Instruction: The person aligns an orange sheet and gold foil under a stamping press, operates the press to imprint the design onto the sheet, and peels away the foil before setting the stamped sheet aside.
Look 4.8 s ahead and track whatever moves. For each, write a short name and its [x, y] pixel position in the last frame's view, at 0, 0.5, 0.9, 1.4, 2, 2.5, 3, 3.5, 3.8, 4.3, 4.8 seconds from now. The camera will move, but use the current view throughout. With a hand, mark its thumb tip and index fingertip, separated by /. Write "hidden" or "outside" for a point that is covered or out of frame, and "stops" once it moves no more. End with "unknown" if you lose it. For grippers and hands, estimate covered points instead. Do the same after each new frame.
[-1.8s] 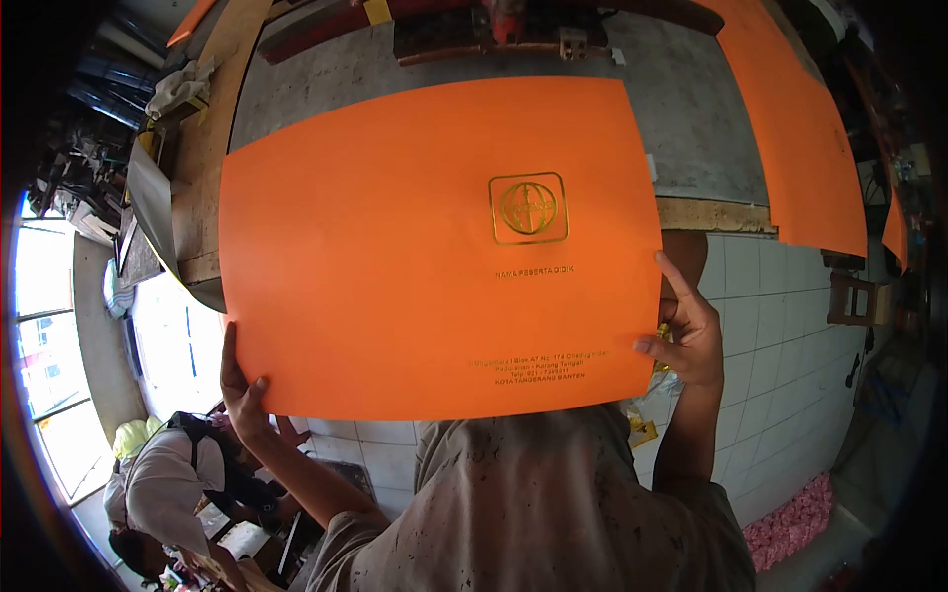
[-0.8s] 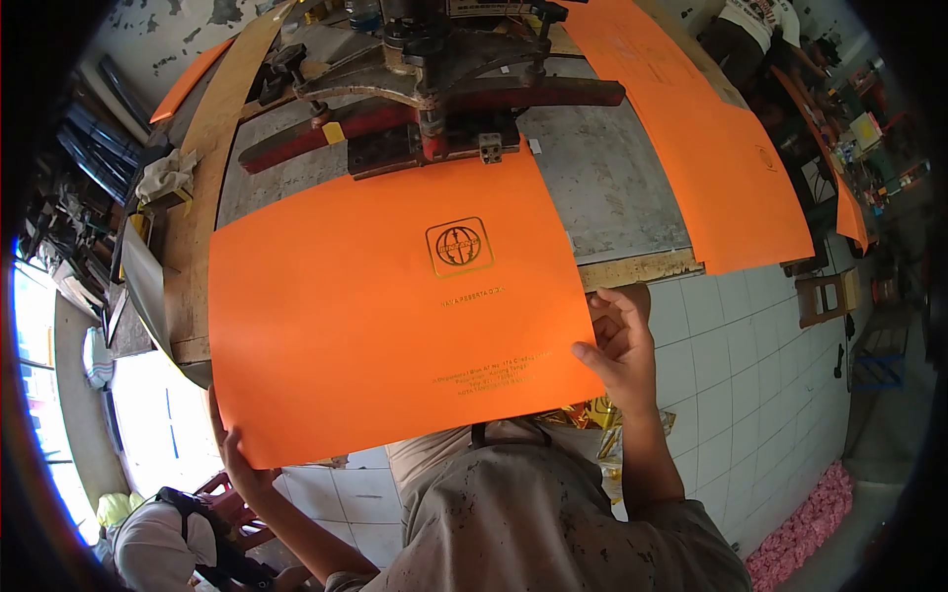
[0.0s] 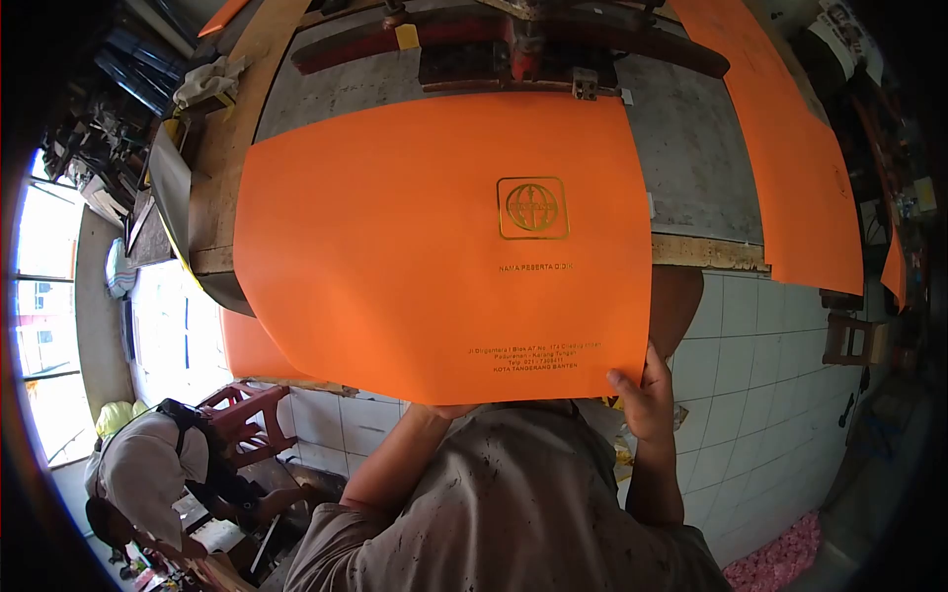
orange sheet with gold globe logo: [452, 244] [452, 252] [454, 251] [456, 305] [200, 141] hidden hidden hidden hidden hidden hidden
left hand: [457, 339]/[495, 324] [451, 352]/[487, 337] [397, 342]/[436, 319] [207, 348]/[233, 308] [38, 257]/[44, 210] unknown
right hand: [611, 370]/[619, 330] [619, 376]/[626, 333] [628, 358]/[634, 304] [677, 308]/[657, 272] unknown

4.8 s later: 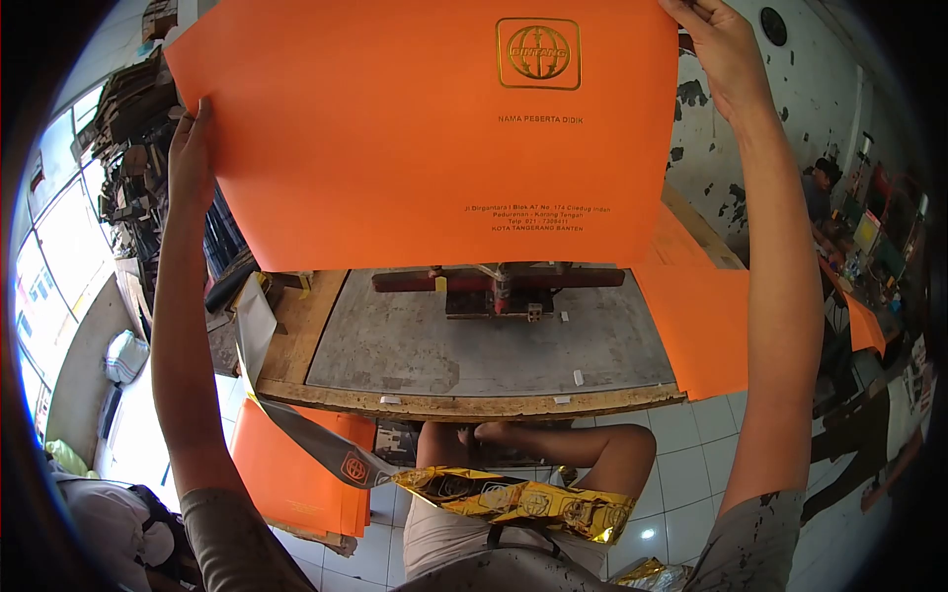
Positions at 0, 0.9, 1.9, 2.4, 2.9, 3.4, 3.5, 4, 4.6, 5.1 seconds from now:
orange sheet with gold globe logo: [430, 121] [448, 97] [452, 96] [458, 112] [466, 123] [471, 125] [474, 128] [620, 309] [708, 313] [704, 318]
left hand: [203, 103]/[216, 95] [240, 63]/[253, 65] [241, 68]/[254, 67] [242, 80]/[255, 78] [244, 90]/[257, 88] [248, 92]/[262, 88] [249, 92]/[263, 87] [505, 309]/[497, 296] [560, 471]/[565, 474] [347, 485]/[336, 476]
right hand: outside outside/[653, 1] outside [681, 4]/[671, 12] [692, 16]/[681, 26] [697, 24]/[687, 32] [698, 24]/[690, 31] [760, 190]/[762, 187] [693, 323]/[707, 301] [700, 353]/[716, 330]

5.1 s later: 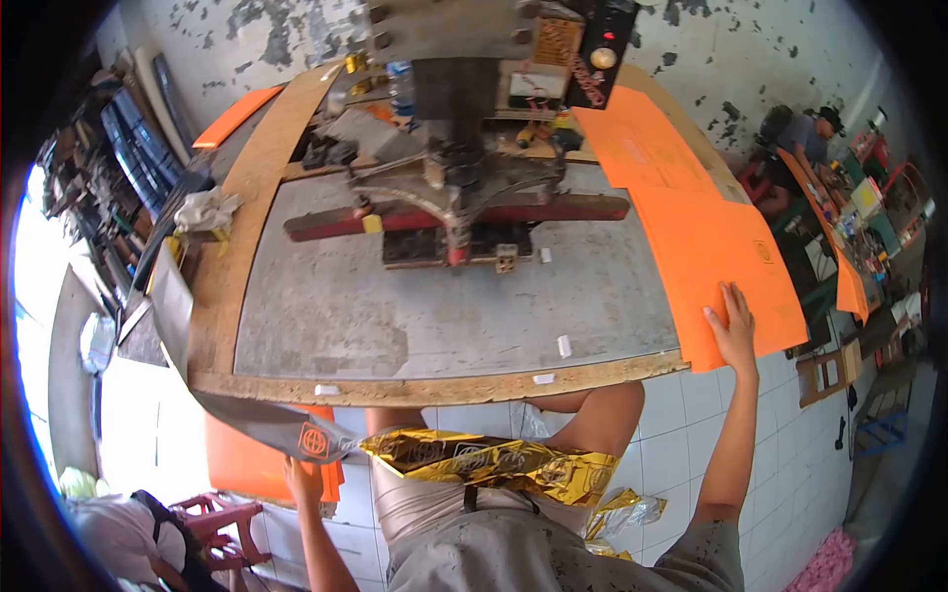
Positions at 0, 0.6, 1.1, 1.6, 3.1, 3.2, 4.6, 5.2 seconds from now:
orange sheet with gold address text: [259, 466] [259, 466] [259, 466] [242, 455] [236, 458] [228, 469] [327, 558] [315, 494]
left hand: [311, 458]/[297, 449] [324, 456]/[307, 440] [304, 453]/[303, 449] [315, 454]/[293, 445] [265, 488]/[271, 481] [278, 500]/[287, 492] [245, 456]/[230, 430] [311, 506]/[334, 482]
right hand: [709, 312]/[728, 285] [576, 407]/[606, 372] [574, 403]/[605, 370] [577, 406]/[605, 372] [396, 518]/[384, 487] [337, 536]/[315, 503] [589, 436]/[599, 388] [365, 558]/[333, 522]

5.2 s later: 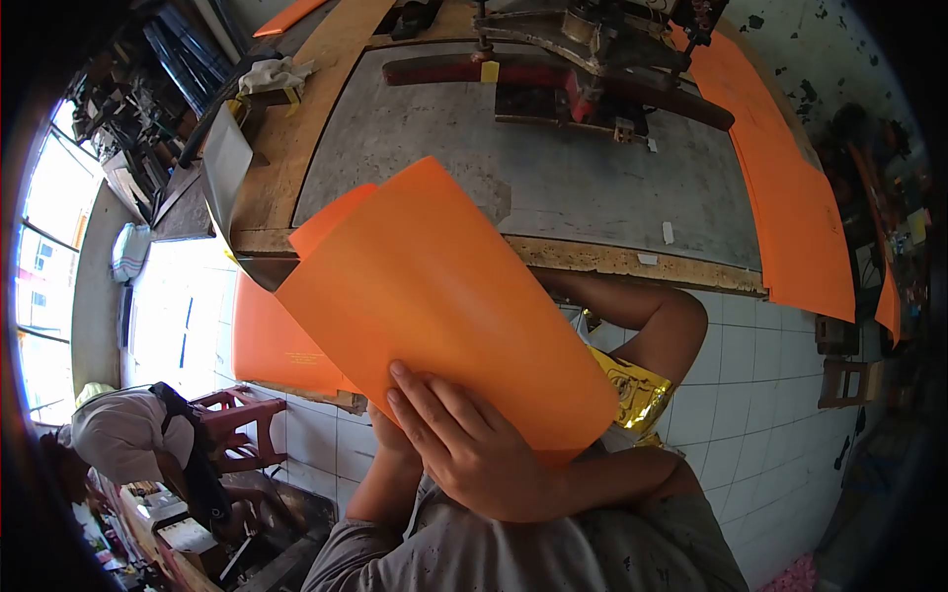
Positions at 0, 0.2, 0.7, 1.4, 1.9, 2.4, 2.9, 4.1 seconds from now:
orange sheet with gold address text: [444, 303] [447, 306] [518, 272] [486, 161] [508, 150] [518, 154] [525, 160] [498, 161]
left hand: [366, 381]/[402, 350] [367, 375]/[397, 343] [303, 253]/[314, 231] [328, 102]/[307, 79] [414, 243]/[409, 214] [422, 245]/[412, 223] [421, 249]/[407, 226] [426, 256]/[408, 230]
right hand: [430, 448]/[402, 394] [435, 445]/[402, 395] [728, 308]/[735, 273] [665, 159]/[664, 135] [653, 281]/[655, 240] [651, 282]/[656, 246] [662, 287]/[673, 239] [653, 300]/[666, 254]

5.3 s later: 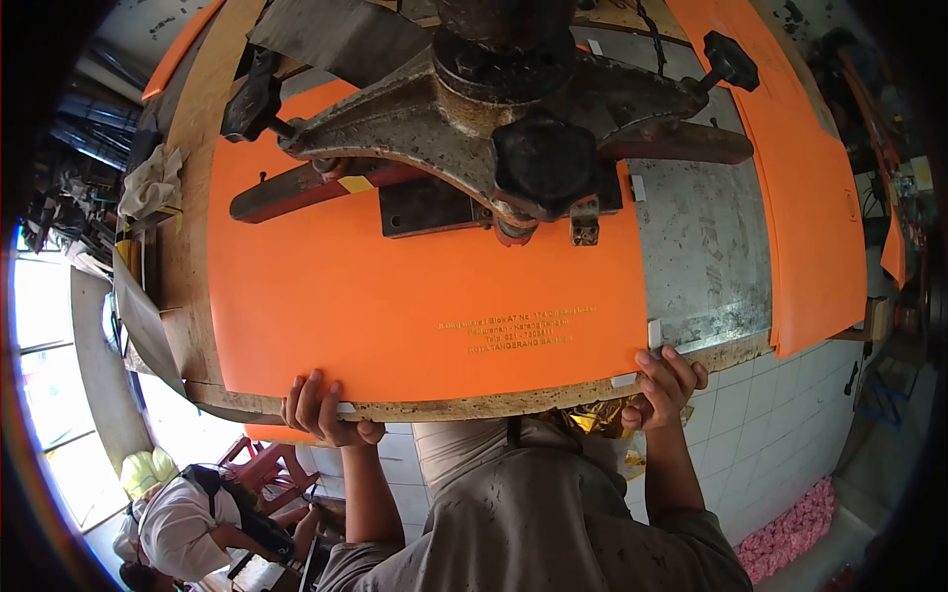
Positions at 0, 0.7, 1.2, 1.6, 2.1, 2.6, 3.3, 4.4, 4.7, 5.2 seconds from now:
gold foil strip: hidden hidden hidden hidden hidden hidden hidden [392, 446] [403, 552] [421, 412]
left hand: [360, 426]/[335, 385] [363, 427]/[334, 385] [360, 426]/[334, 385] [360, 424]/[337, 385] [359, 425]/[336, 388] [361, 423]/[335, 388] [365, 426]/[337, 389] [273, 443]/[246, 442] [258, 517]/[207, 509] [270, 408]/[237, 375]
right hand: [628, 418]/[643, 378] [631, 417]/[644, 377] [632, 413]/[642, 376] [630, 408]/[641, 378] [629, 410]/[638, 380] [630, 411]/[638, 380] [630, 408]/[639, 379] [522, 420]/[526, 409] [642, 499]/[652, 483] [785, 398]/[784, 398]

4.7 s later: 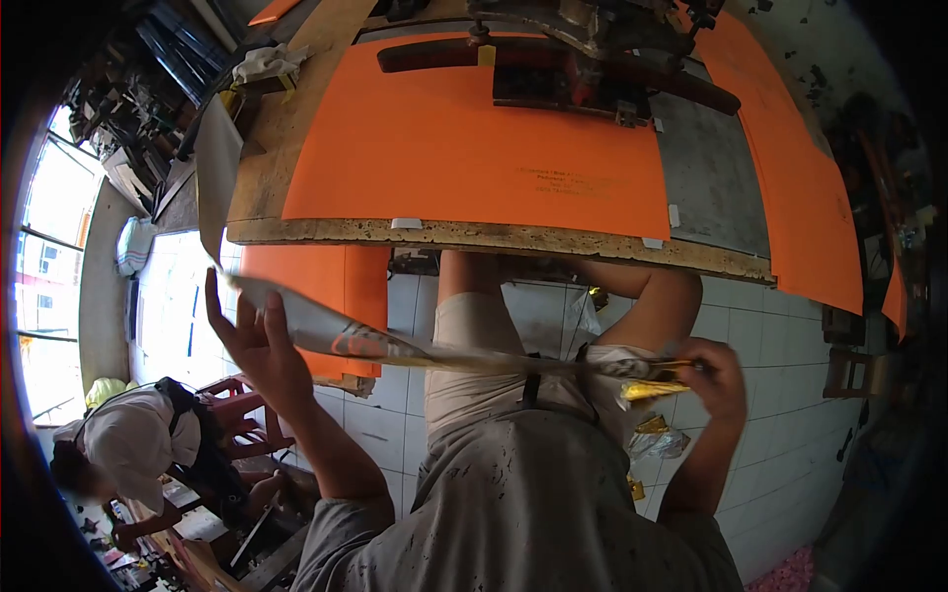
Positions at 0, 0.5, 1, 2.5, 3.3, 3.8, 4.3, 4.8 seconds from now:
gold foil strip: [430, 357] [506, 182] [519, 154] [476, 100] stops
left hand: [270, 295]/[212, 274] [363, 172]/[354, 133] [332, 130]/[328, 104] [395, 89]/[387, 76] [397, 87]/[393, 74] [395, 90]/[388, 77] [396, 89]/[394, 73] [386, 90]/[385, 75]
right hand: [677, 373]/[683, 369] [791, 294]/[791, 304] [782, 228]/[789, 235] [776, 139]/[781, 146] stops

